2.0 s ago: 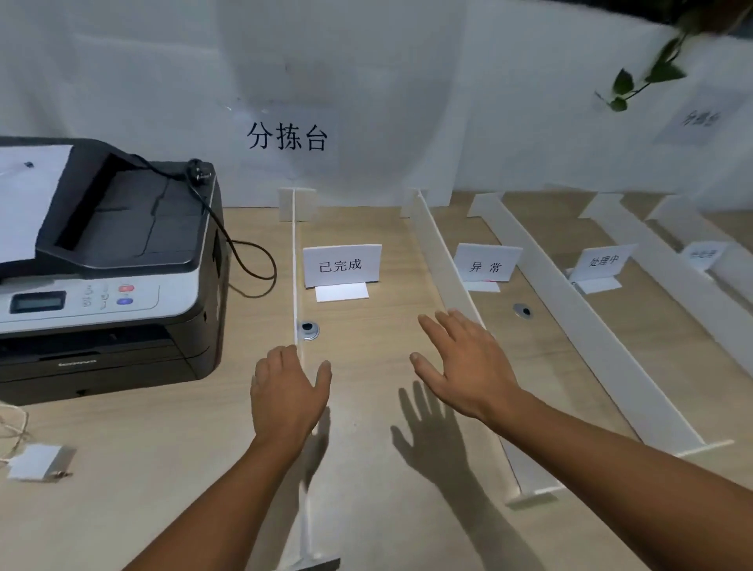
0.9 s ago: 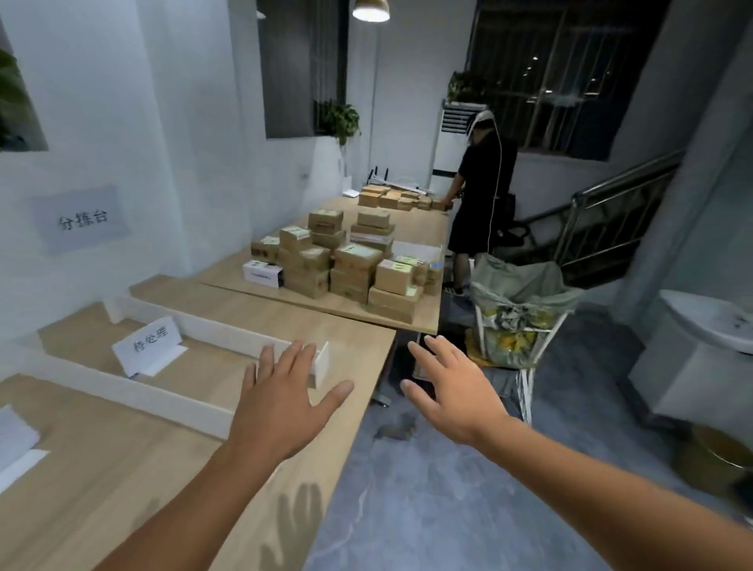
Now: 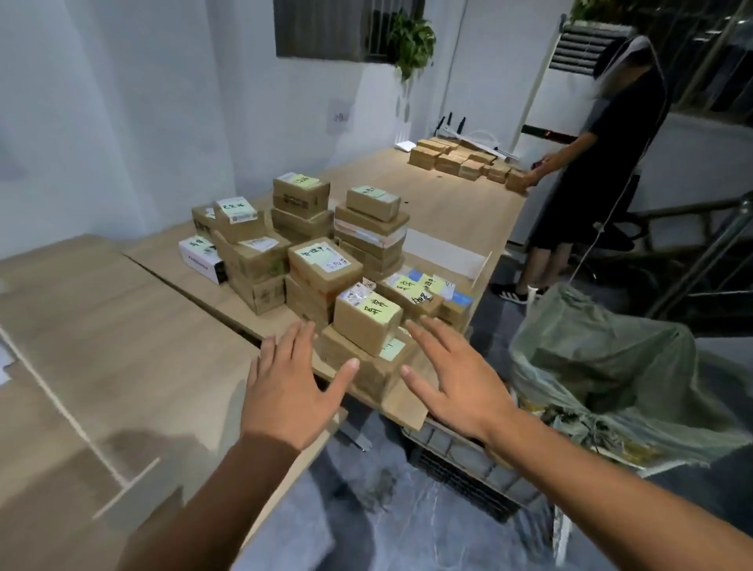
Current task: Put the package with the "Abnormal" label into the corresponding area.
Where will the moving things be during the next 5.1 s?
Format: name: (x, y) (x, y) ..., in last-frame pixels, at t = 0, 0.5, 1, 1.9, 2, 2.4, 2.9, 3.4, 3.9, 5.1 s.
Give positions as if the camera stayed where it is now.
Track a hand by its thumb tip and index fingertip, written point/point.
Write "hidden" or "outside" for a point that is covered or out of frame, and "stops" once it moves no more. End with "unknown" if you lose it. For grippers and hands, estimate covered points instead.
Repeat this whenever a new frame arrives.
small box with yellow 异常 (Abnormal) note and 2-4 label: (367, 318) (367, 318) (366, 318) (273, 420) (218, 513) hidden hidden hidden hidden hidden
left hand: (354, 357)/(310, 316) (391, 309)/(348, 290) (392, 333)/(347, 300) (339, 431)/(237, 422) (304, 515)/(140, 560) unknown
right hand: (403, 363)/(409, 319) (413, 292)/(401, 268) (392, 326)/(371, 282) (371, 425)/(260, 342) (345, 519)/(192, 420) unknown

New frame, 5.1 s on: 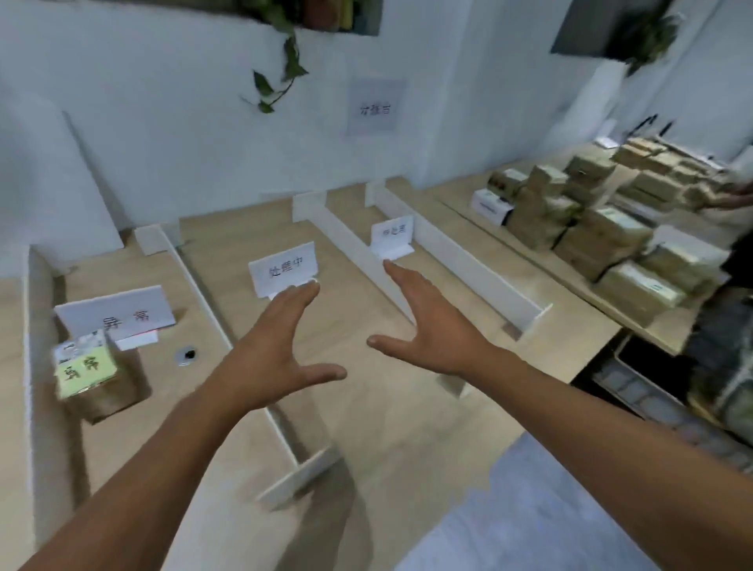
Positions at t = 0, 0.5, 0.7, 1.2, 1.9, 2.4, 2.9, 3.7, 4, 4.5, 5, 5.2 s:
brown box with yellow 异常 (Abnormal) note and black handwriting: hidden (675, 265) (675, 265) (675, 265) (675, 265) (683, 260) (731, 222) outside (617, 420) (281, 501) (99, 478) (93, 449)
left hand: (348, 375)/(318, 281) (728, 352)/(692, 265) outside/(744, 251) (746, 261)/(719, 218) (727, 270)/(679, 244) (709, 276)/(680, 245) outside/(730, 209) outside (635, 445)/(616, 437) (340, 530)/(194, 519) (143, 542)/(64, 458) (126, 516)/(68, 440)
right hand: (368, 338)/(388, 260) outside outside outside (735, 268)/(716, 238) (703, 280)/(690, 248) outside/(725, 204) outside/(723, 316) (638, 453)/(557, 371) (337, 536)/(239, 427) (141, 535)/(137, 423) (127, 500)/(124, 412)

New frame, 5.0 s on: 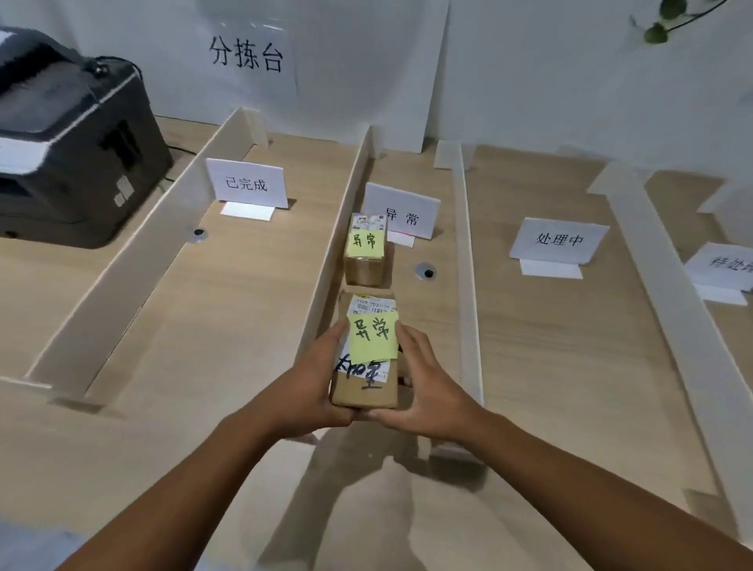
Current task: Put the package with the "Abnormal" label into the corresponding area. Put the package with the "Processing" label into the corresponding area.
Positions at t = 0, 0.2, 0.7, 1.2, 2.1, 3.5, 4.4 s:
brown box with yellow 异常 (Abnormal) note and black handwriting: (367, 348) (361, 323) (360, 308) stops
left hand: (362, 415)/(349, 312) (349, 376)/(344, 293) (354, 343)/(342, 283) (514, 416)/(502, 309) unknown
right hand: (367, 412)/(396, 318) (358, 368)/(382, 296) (358, 350)/(380, 289) (557, 410)/(618, 338) unknown

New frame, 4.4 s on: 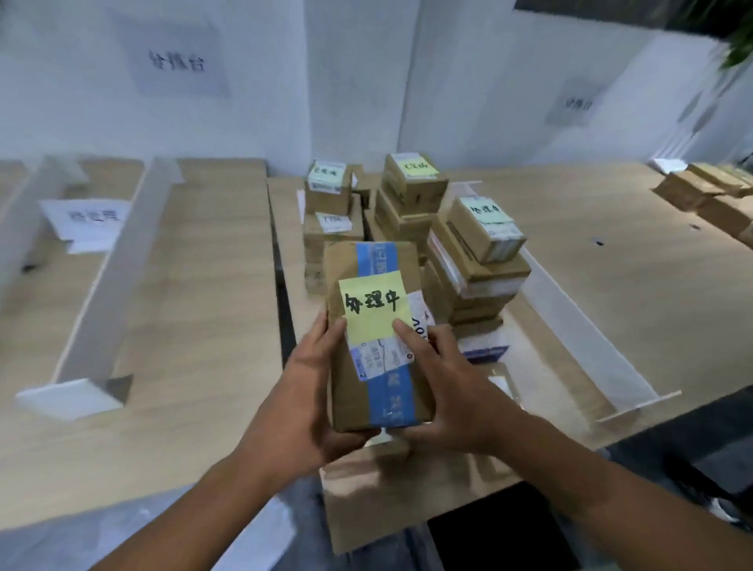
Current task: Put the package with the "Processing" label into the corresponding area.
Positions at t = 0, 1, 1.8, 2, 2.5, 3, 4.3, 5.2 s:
blue-taped box with yellow 处理中 (Processing) note: (378, 334) outside outside outside outside outside stops
left hand: (385, 426)/(343, 308) outside outside outside outside outside (246, 463)/(289, 369) (354, 472)/(337, 390)
right hand: (390, 432)/(398, 316) outside outside outside outside outside (288, 529)/(343, 431) (376, 459)/(387, 391)

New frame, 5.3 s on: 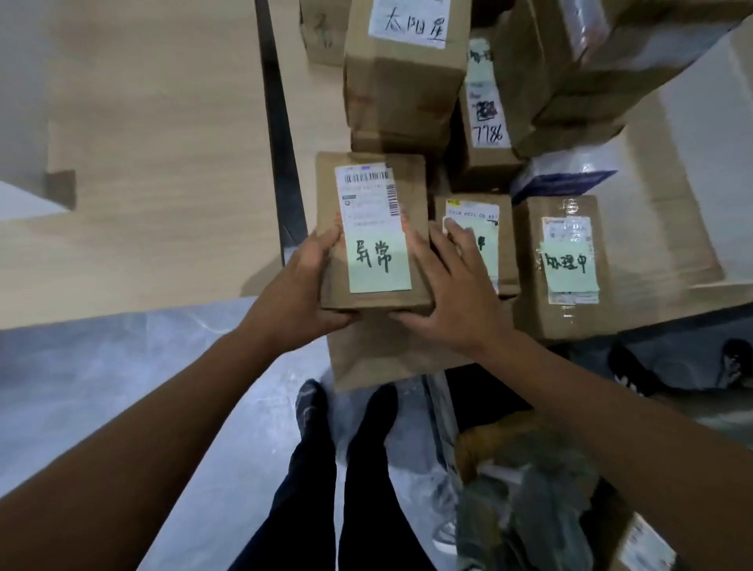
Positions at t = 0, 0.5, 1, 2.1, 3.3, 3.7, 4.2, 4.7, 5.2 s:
large box with pale green 异常 (Abnormal) note: (373, 232) (198, 193) outside outside outside outside outside outside outside
left hand: (359, 318)/(333, 225) (149, 378)/(19, 201) unknown
right hand: (390, 312)/(416, 230) (216, 355)/(216, 163) unknown

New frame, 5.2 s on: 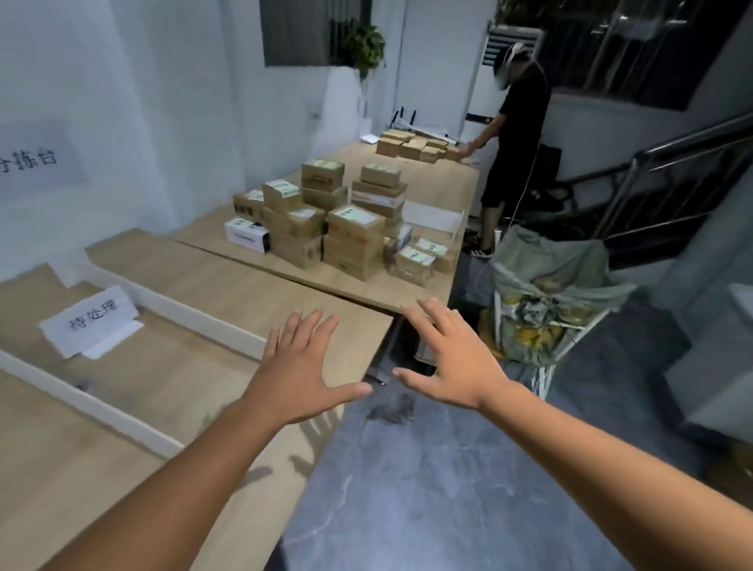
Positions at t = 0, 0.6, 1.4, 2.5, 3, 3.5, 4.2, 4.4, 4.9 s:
small box with pale green 处理中 (Processing) note: (413, 265) (413, 265) (413, 265) (417, 231) (385, 299) (222, 430) outside outside outside
left hand: (368, 383)/(334, 308) (437, 259)/(408, 231) (438, 263)/(404, 247) (436, 246)/(416, 218) (416, 309)/(382, 286) (279, 439)/(181, 440) outside outside outside
right hand: (394, 369)/(406, 306) (452, 272)/(453, 241) (440, 260)/(425, 236) (442, 241)/(414, 207) (416, 305)/(376, 262) (283, 430)/(200, 385) outside outside outside

